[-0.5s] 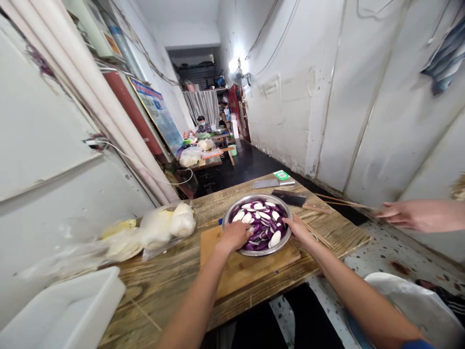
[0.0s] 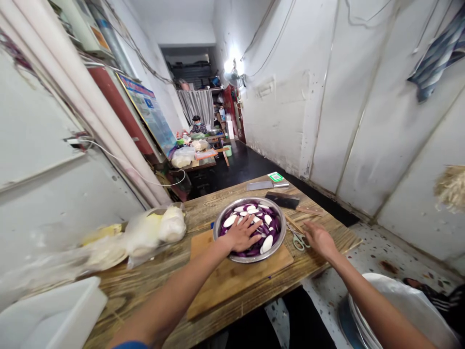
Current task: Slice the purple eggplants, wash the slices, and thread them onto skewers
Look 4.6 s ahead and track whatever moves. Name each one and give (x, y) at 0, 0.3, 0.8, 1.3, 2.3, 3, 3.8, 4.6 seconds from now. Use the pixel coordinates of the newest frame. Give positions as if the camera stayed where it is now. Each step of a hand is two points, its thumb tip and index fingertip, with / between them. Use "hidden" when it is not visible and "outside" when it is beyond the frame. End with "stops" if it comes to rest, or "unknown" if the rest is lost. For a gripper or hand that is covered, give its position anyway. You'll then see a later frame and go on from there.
bamboo skewer: (298, 228) (294, 228) (296, 226) (304, 240) (269, 254) (259, 246) (261, 235) (253, 218)
oval eggplant slice: hidden hidden hidden hidden (238, 220) (234, 218) (231, 217) (230, 213)
left hand: (261, 236)/(262, 222) (257, 237)/(260, 228) (250, 235)/(250, 223) (237, 230)/(241, 224) (239, 221)/(236, 217) (237, 215)/(234, 213) (227, 212)/(230, 210) (229, 213)/(229, 212)
right hand: (305, 231)/(302, 225) (300, 236)/(298, 236) (303, 229)/(302, 232) (325, 251)/(322, 246) (287, 273)/(283, 260) (281, 268)/(274, 269) (281, 248)/(277, 244) (270, 218)/(265, 216)

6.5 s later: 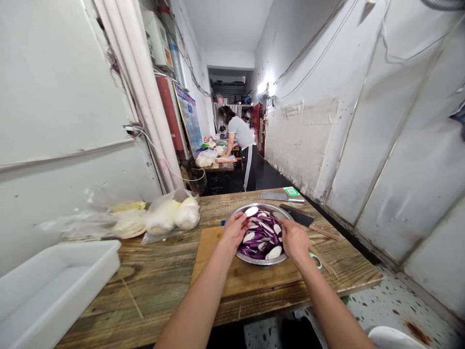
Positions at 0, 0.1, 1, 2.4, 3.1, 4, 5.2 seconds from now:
bamboo skewer: (272, 217) (273, 217) (273, 232) (273, 234) stops
right hand: (285, 225)/(279, 222) (285, 225)/(278, 222) (299, 252)/(289, 242) (296, 258)/(288, 248) (297, 260)/(287, 247) (300, 261)/(286, 246) (293, 257)/(284, 247)

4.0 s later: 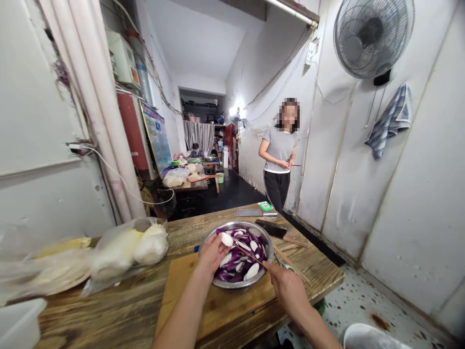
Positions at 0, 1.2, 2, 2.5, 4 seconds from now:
bamboo skewer: (248, 253) (247, 253) (246, 252) (281, 266) hidden
right hand: (275, 274)/(262, 261) (268, 271)/(260, 263) (268, 271)/(259, 262) (296, 295)/(289, 281) (422, 293)/(412, 301)

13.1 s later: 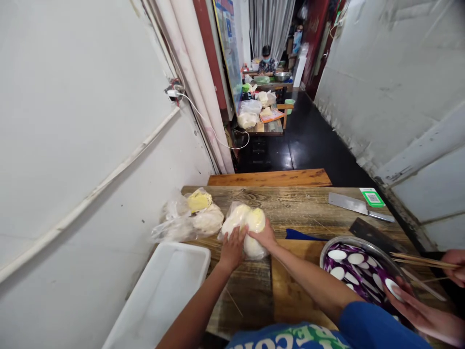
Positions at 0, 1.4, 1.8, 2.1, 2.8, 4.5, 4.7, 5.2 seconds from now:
napa cabbage head: (255, 234) (246, 226) (241, 234) (235, 239) (221, 245) (203, 246) (207, 244) (204, 242)
clear plastic cabbage bag: (238, 227) (232, 241) (243, 268) stops
left hand: (243, 256)/(245, 228) (231, 223)/(231, 226) (227, 246)/(233, 213) (224, 245)/(234, 221) (231, 247)/(205, 220) (211, 239)/(229, 235) (221, 239)/(233, 235) (213, 238)/(230, 240)
right hand: (249, 232)/(262, 217) (238, 248)/(263, 208) (235, 236)/(246, 210) (237, 232)/(248, 208) (223, 239)/(223, 234) (236, 248)/(233, 231) (241, 244)/(236, 236) (235, 241)/(237, 223)

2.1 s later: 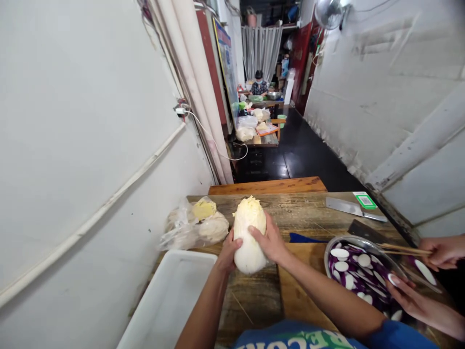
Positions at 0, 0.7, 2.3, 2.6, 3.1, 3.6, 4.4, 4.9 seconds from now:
napa cabbage head: (249, 236) (240, 238) (227, 237) (230, 235) (227, 234) (240, 224) (263, 227) (265, 235)
left hand: (241, 239)/(245, 222) (247, 241)/(220, 220) (229, 235)/(245, 230) (237, 235)/(248, 230) (232, 233)/(247, 234) (232, 226)/(222, 209) (232, 222)/(235, 216) (250, 226)/(254, 213)
right hand: (252, 227)/(259, 207) (245, 230)/(243, 227) (259, 233)/(255, 219) (262, 231)/(258, 224) (256, 230)/(257, 215) (253, 230)/(247, 209) (276, 216)/(252, 223) (278, 228)/(260, 231)

